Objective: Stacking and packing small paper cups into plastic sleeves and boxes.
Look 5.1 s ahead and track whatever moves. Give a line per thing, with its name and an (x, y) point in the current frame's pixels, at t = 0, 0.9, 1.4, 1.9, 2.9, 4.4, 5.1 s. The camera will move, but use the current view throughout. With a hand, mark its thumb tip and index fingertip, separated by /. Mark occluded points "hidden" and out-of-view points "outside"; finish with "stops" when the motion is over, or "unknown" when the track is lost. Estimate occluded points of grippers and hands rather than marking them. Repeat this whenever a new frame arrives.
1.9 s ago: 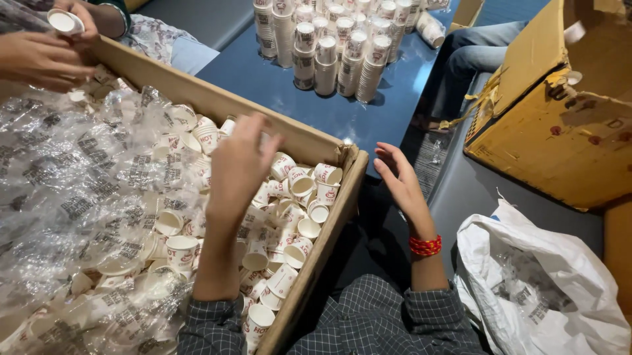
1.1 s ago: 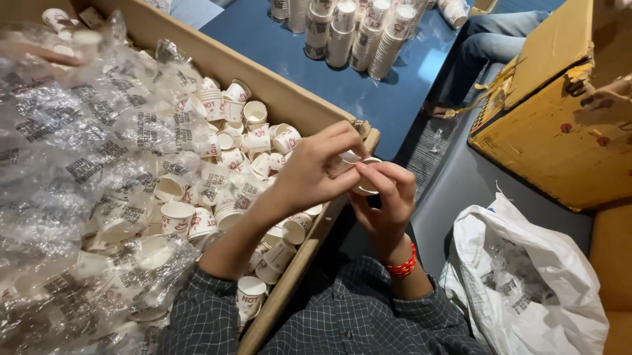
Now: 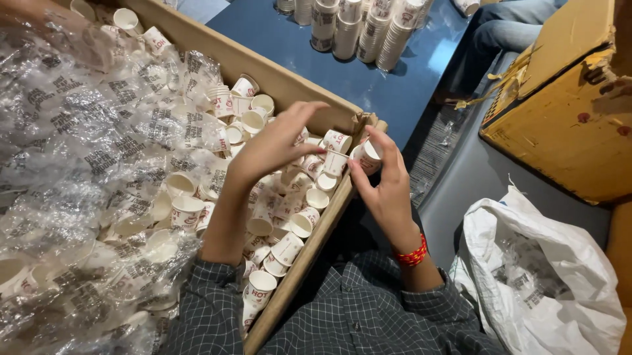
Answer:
white paper cup with red print: hidden hidden hidden hidden hidden (313, 137) (346, 117)
left hand: (326, 152)/(325, 105) (375, 154)/(388, 116) (378, 153)/(374, 96) (344, 145)/(330, 116) (400, 182)/(399, 118) (310, 137)/(319, 134) (351, 133)/(362, 99)
right hand: (350, 162)/(369, 128) (354, 168)/(399, 115) (349, 165)/(377, 134) (347, 163)/(375, 137) (360, 167)/(390, 120) (353, 164)/(382, 136) (355, 165)/(378, 129)

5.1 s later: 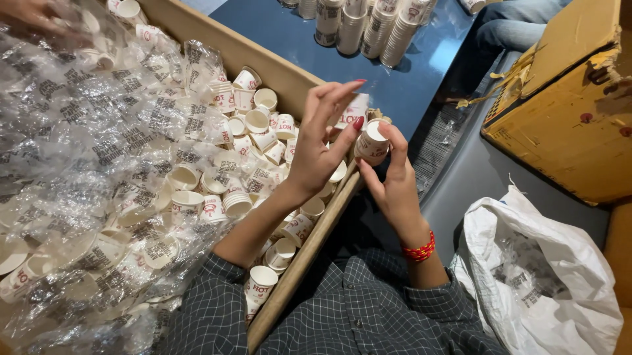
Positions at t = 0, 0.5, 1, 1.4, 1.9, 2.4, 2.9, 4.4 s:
stack of white paper cups: (373, 143) (375, 141) (374, 148) (375, 148) (372, 158) (375, 154) hidden (366, 173)
white paper cup with red print: (353, 111) (378, 133) hidden hidden hidden hidden hidden hidden
white paper cup with red print: hidden hidden hidden (328, 125) (365, 135) hidden hidden hidden
left hand: (357, 128)/(368, 94) (378, 151)/(381, 123) (326, 160)/(332, 145) (330, 147)/(321, 133) (373, 154)/(394, 123) (390, 178)/(417, 160) (382, 184)/(410, 173) (300, 165)/(289, 143)
right hand: (359, 161)/(384, 124) (364, 168)/(410, 116) (355, 163)/(379, 128) (355, 164)/(378, 129) (361, 174)/(389, 131) (364, 186)/(379, 137) (363, 189)/(370, 146) (347, 180)/(375, 155)

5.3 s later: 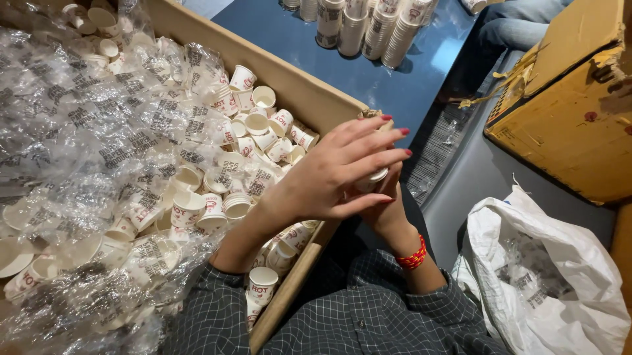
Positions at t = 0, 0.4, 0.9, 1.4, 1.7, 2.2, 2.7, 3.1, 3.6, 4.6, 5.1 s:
stack of white paper cups: (371, 176) (369, 169) (366, 167) (366, 167) (366, 167) (365, 168) (359, 173) (362, 170) (369, 165) (360, 167) (360, 166)
bunch of white paper cups: hidden hidden hidden (300, 148) (324, 98) (339, 133) (360, 124) (345, 119) (366, 131) hidden hidden
left hand: (389, 199)/(405, 152) (347, 123)/(357, 105) (319, 190)/(314, 164) (307, 171)/(312, 140) (324, 122)/(324, 75) (347, 165)/(361, 111) (375, 128)/(379, 135) (305, 93)/(349, 113) (394, 153)/(389, 145) (337, 115)/(337, 97) (308, 144)/(309, 127)
right hand: (347, 185)/(384, 143) (343, 184)/(372, 146) (340, 184)/(369, 145) (340, 183)/(368, 145) (340, 183)/(368, 145) (339, 184)/(368, 144) (340, 186)/(365, 145) (340, 188)/(367, 147) (343, 192)/(369, 146) (336, 186)/(368, 147) (335, 188)/(365, 151)

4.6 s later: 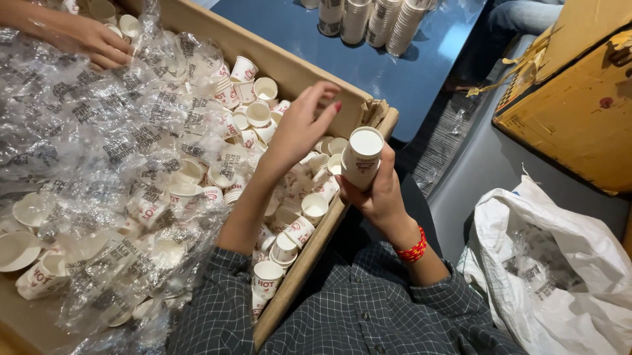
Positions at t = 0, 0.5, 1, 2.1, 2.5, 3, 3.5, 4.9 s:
white paper cup with red print: hidden (310, 131) (349, 93) (367, 145) (366, 145) (367, 146) (368, 148) hidden
white paper cup with red print: (266, 90) (266, 90) (266, 90) (262, 88) (313, 111) (318, 101) (339, 131) (369, 144)
left hand: (338, 106)/(338, 88) (311, 137)/(312, 121) (354, 120)/(355, 93) (266, 114)/(265, 98) (332, 112)/(326, 101) (311, 119)/(318, 85) (342, 149)/(357, 114) (333, 156)/(326, 143)

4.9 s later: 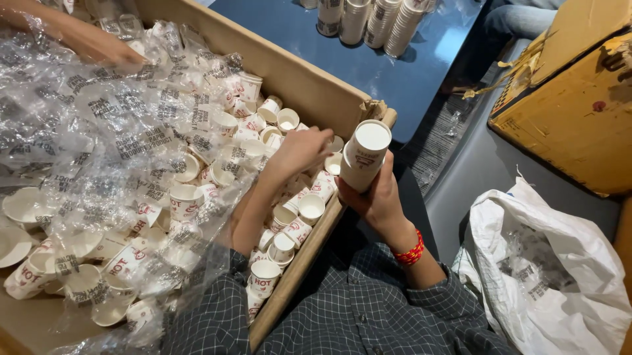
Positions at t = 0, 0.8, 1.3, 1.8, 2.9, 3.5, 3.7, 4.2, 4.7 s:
stack of white paper cups: (364, 156) (371, 160) (354, 161) (363, 152) (379, 159) (409, 139) (461, 106) (417, 92) (412, 94)
white paper cup with red print: hidden (357, 146) (352, 140) (369, 136) (394, 148) hidden hidden hidden hidden
white paper cup with red print: hidden hidden hidden hidden (344, 133) (431, 120) (487, 90) (426, 77) (421, 79)
left hand: (331, 155)/(325, 142) (373, 162)/(366, 115) (372, 149)/(373, 104) (304, 163)/(312, 137) (350, 154)/(341, 111) (376, 147)/(354, 71) (363, 139)/(363, 103) (336, 170)/(331, 152) (321, 110)/(330, 111)
right hand: (337, 182)/(363, 148) (338, 188)/(365, 146) (338, 188)/(360, 146) (337, 185)/(362, 150) (341, 189)/(363, 154) (364, 176)/(385, 143) (413, 129)/(442, 110) (393, 119)/(417, 100) (448, 116)/(470, 101)

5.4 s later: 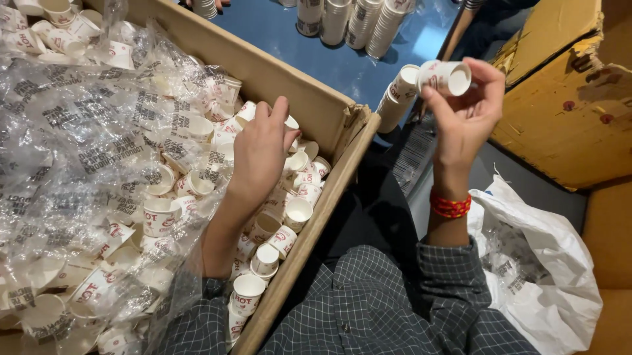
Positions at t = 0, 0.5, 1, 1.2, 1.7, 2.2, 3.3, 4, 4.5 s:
clear plastic sleeve: hidden hidden hidden (506, 239) (509, 257) (530, 260) (438, 207) (454, 152) (456, 78)
white paper cup with red print: (444, 78) (411, 74) (404, 68) stops
left hand: (300, 128)/(281, 115) (316, 144)/(299, 91) (386, 240)/(393, 217) (381, 237)/(384, 213) (377, 238)/(380, 216) (377, 237)/(381, 215) (392, 207)/(422, 199) (428, 113)/(421, 107) (409, 39)/(411, 23)
right hand: (430, 88)/(467, 62) (397, 87)/(422, 65) (453, 189)/(470, 175) (495, 242)/(511, 231) (500, 269)/(500, 268) (554, 254)/(554, 253) (470, 181)/(473, 176) (448, 97)/(454, 82) (445, 37)/(449, 28)

